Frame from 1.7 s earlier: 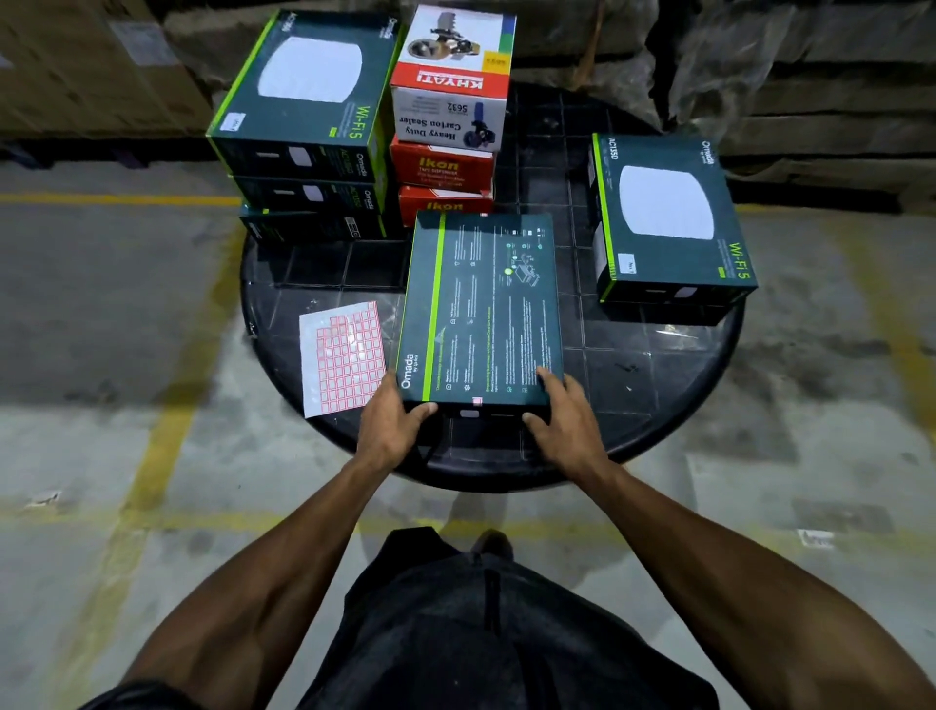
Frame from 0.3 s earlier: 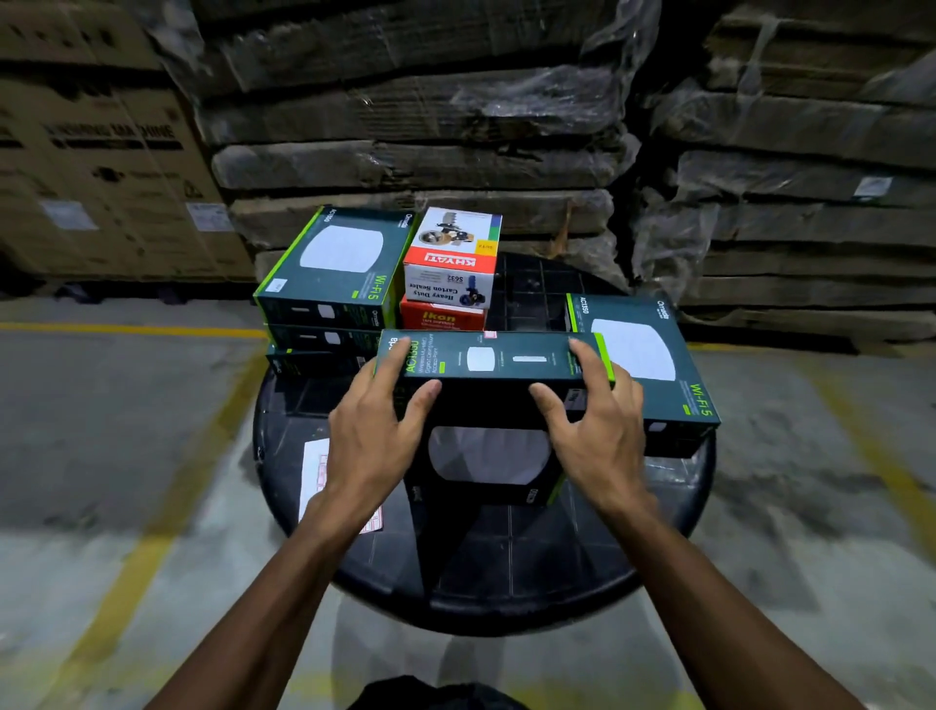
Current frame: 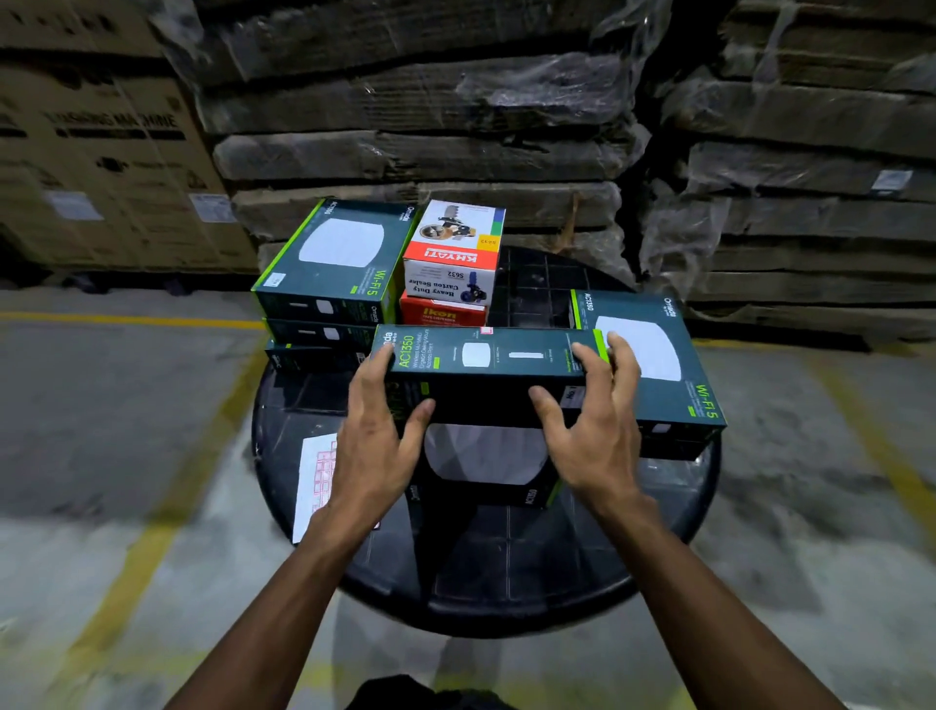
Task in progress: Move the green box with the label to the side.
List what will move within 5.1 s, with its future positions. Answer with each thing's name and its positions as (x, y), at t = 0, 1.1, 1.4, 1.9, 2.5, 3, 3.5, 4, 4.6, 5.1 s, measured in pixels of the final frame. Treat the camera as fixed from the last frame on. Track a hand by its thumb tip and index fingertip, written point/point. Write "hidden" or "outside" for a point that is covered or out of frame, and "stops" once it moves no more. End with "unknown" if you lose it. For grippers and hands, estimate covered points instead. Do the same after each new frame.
green Omada Wi-Fi box: (490, 410) (503, 417) (545, 388) (584, 437) (632, 395) (647, 365) (650, 359) (647, 345) (656, 341) (656, 341)
left hand: (428, 401)/(392, 341) (415, 398)/(404, 357) (440, 398)/(423, 364) (512, 392)/(497, 371) (637, 304)/(610, 271) (652, 395)/(626, 370) (640, 424)/(624, 384) (626, 405)/(619, 370) (480, 470)/(471, 436) (322, 379)/(318, 351)
right hand: (533, 388)/(574, 346) (443, 370)/(452, 292) (532, 352)/(576, 282) (690, 457)/(718, 438) (727, 450)/(728, 450) (687, 415)/(707, 454) (686, 428)/(720, 408) (699, 416)/(717, 391) (550, 478)/(555, 451) (386, 374)/(404, 351)

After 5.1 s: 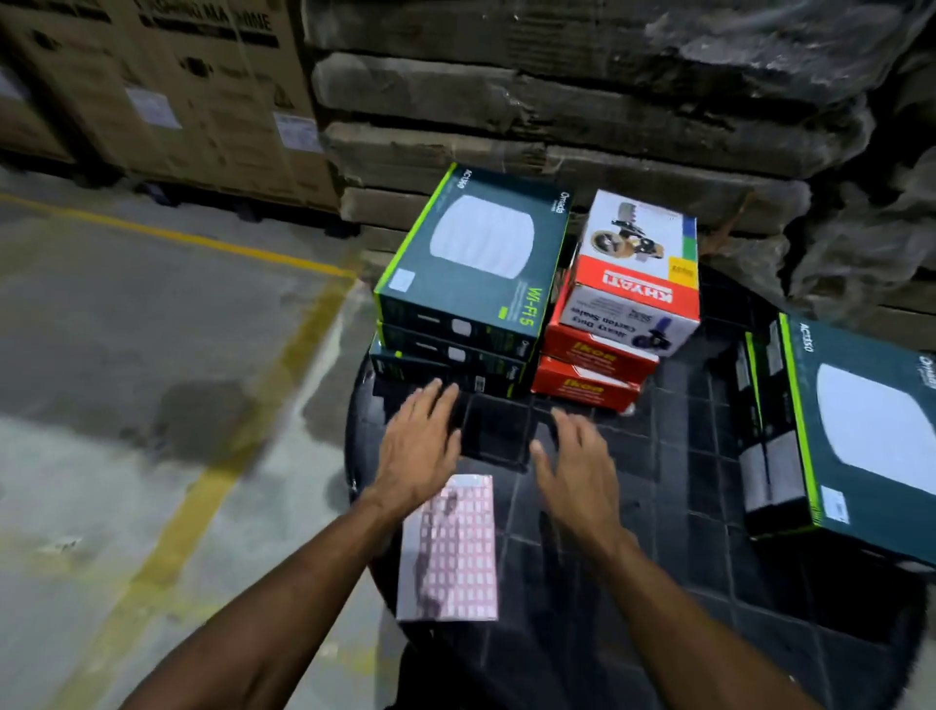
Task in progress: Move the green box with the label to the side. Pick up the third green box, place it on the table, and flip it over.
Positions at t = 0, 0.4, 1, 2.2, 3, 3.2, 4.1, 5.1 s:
green Omada Wi-Fi box: (478, 252) (481, 252) (466, 301) (513, 477) (593, 537) (596, 541) (647, 568) (647, 486)
left hand: (454, 431)/(448, 387) (395, 327)/(398, 261) (380, 357)/(376, 330) (478, 569)/(449, 502) (570, 630)/(557, 564) outside/(528, 615) (590, 636)/(563, 531) (626, 512)/(601, 435)
right hand: (537, 441)/(557, 408) (481, 323)/(527, 279) (489, 376)/(528, 349) (572, 588)/(616, 517) (650, 665)/(684, 598) outside/(681, 651) (804, 696)/(902, 634) (819, 576)/(834, 524)

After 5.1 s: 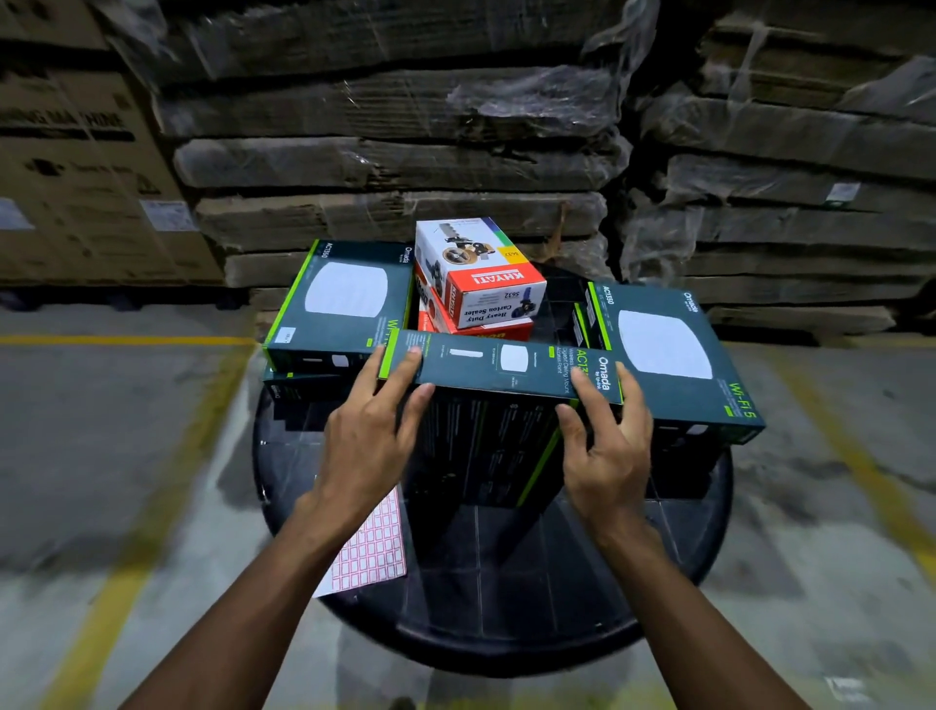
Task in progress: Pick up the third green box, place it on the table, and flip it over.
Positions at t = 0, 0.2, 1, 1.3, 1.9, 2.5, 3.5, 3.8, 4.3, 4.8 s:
green Omada Wi-Fi box: (494, 410) (494, 408) (498, 460) (502, 466) (499, 534) (494, 534) (497, 431) (499, 433) (494, 472) (496, 471)
left hand: (431, 387)/(418, 353) (433, 383)/(422, 348) (443, 378)/(429, 331) (438, 415)/(386, 360) (444, 506)/(423, 470) (457, 694)/(431, 568) (462, 469)/(439, 435) (468, 482)/(441, 444) (468, 587)/(443, 525) (466, 587)/(440, 531)
right hand: (564, 401)/(574, 372) (566, 390)/(572, 367) (566, 394)/(590, 352) (562, 424)/(644, 378) (541, 511)/(575, 478) (516, 691)/(537, 579) (539, 477)/(554, 442) (541, 488)/(556, 449) (528, 591)/(542, 533) (526, 589)/(540, 539)

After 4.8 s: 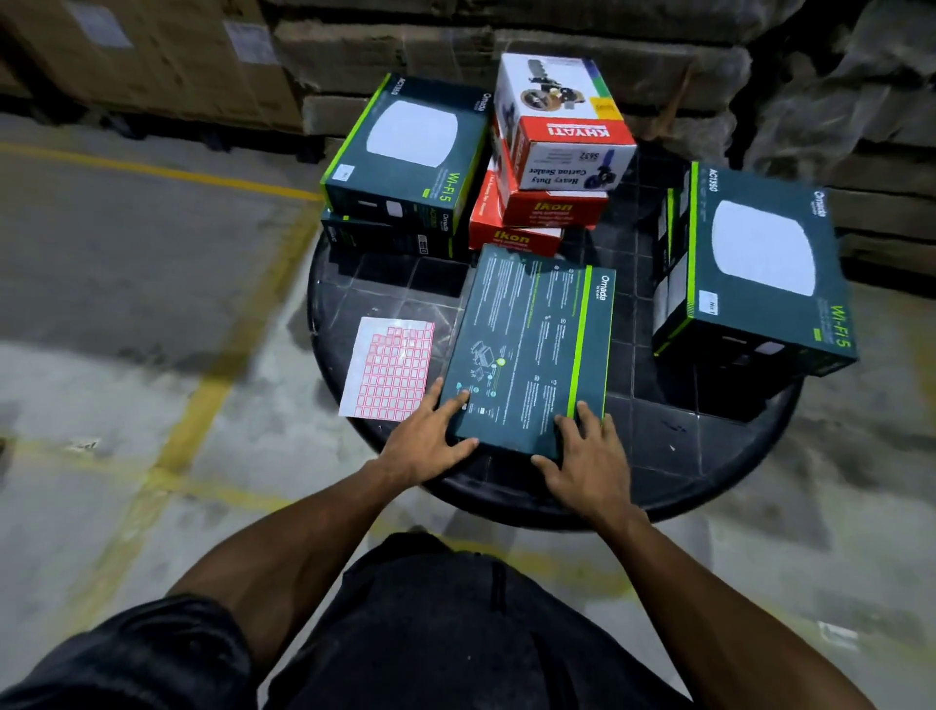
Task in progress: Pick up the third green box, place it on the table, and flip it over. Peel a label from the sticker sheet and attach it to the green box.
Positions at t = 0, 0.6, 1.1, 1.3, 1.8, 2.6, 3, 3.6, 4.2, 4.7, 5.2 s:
green Omada Wi-Fi box: (531, 348) (529, 363) (535, 366) (535, 366) (535, 366) (535, 366) (535, 366) (528, 373) (518, 400) (515, 427) (515, 445)
sheet of red and white stickers: (388, 369) (388, 369) (379, 357) (375, 353) (378, 361) (385, 361) (384, 324) (395, 310) stops
small red and white label: hidden hidden hidden hidden hidden hidden (435, 288) (518, 338) hidden hidden hidden
left hand: (476, 440)/(462, 388) (456, 458)/(455, 407) (369, 344)/(370, 323) (367, 343)/(368, 316) (366, 342)/(368, 315) (367, 344)/(367, 317) (369, 313)/(359, 281) (380, 299)/(373, 263) (508, 301)/(500, 273) (503, 328)/(492, 295) (500, 337)/(490, 309)
right hand: (533, 455)/(558, 417) (515, 446)/(539, 435) (432, 353)/(448, 339) (392, 327)/(405, 317) (384, 330)/(393, 320) (393, 309)/(398, 312) (441, 283)/(438, 297) (518, 347)/(513, 351) (554, 324)/(552, 332) (564, 313)/(560, 316) (546, 317)/(545, 322)

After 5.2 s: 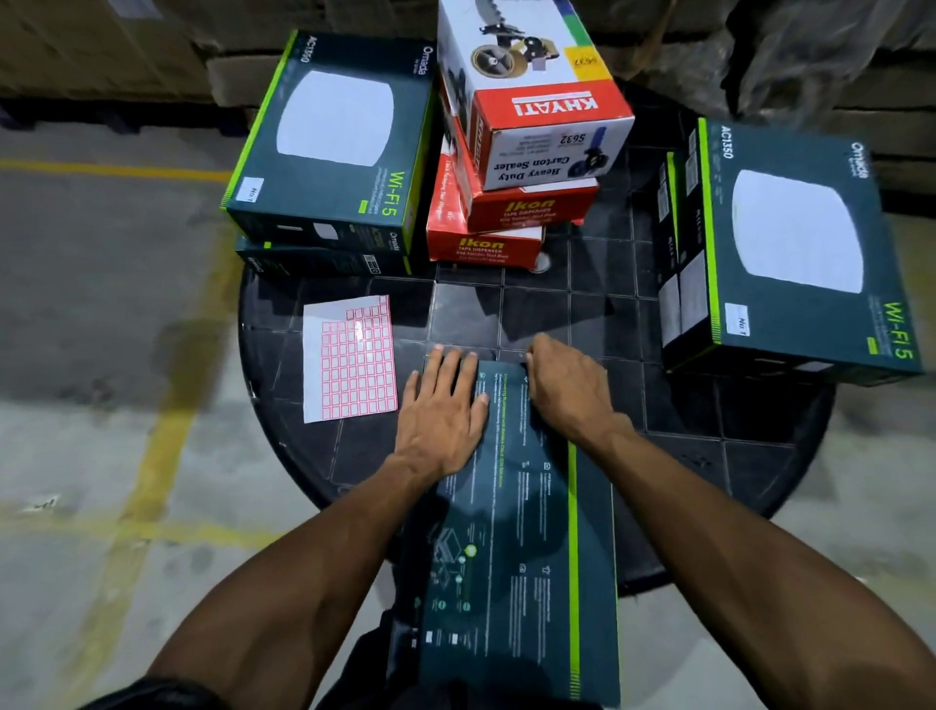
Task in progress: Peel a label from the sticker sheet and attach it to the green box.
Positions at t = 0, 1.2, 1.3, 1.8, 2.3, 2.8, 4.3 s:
left hand: (482, 392)/(466, 350) (481, 391)/(466, 350) (480, 391)/(465, 351) (481, 392)/(465, 351) (480, 392)/(464, 350) (481, 392)/(465, 351) (492, 394)/(495, 356)
right hand: (536, 357)/(536, 363) (519, 368)/(518, 361) (520, 372)/(519, 362) (527, 362)/(521, 360) (530, 364)/(523, 360) (526, 383)/(518, 365) (522, 387)/(518, 350)

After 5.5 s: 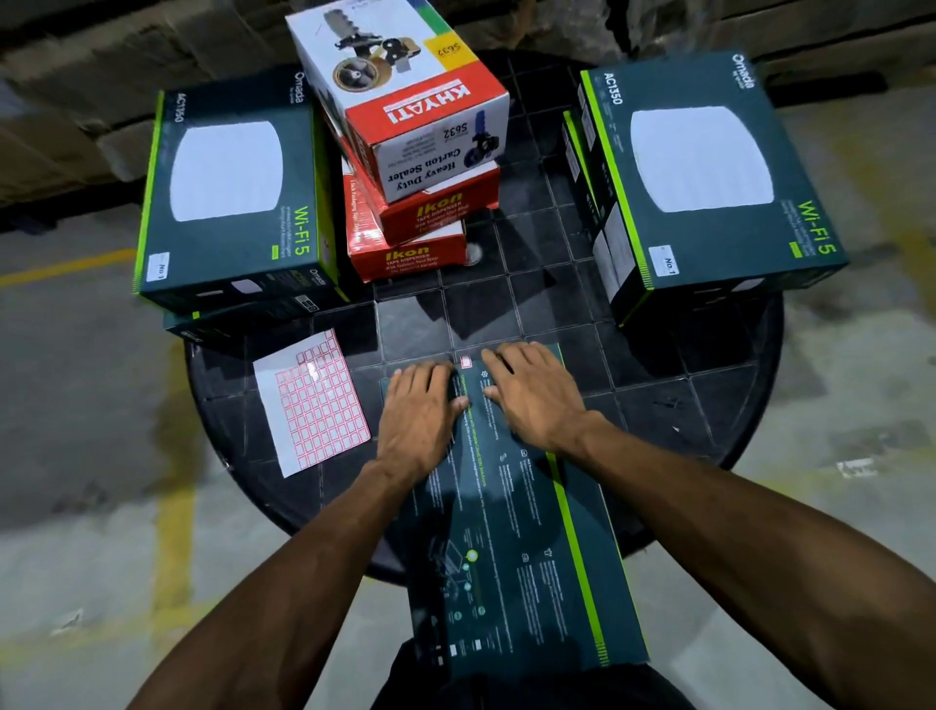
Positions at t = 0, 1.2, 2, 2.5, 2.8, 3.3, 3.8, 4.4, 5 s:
left hand: (469, 394)/(449, 367) (468, 390)/(460, 348) (472, 395)/(467, 348) (471, 397)/(464, 357) (471, 397)/(467, 351) (473, 396)/(434, 372) stops
right hand: (486, 385)/(488, 343) (500, 399)/(484, 341) (492, 383)/(490, 339) (481, 382)/(488, 353) (479, 383)/(483, 347) (482, 387)/(461, 349) (482, 393)/(460, 367) (480, 391)/(481, 371) (481, 394)/(466, 370)

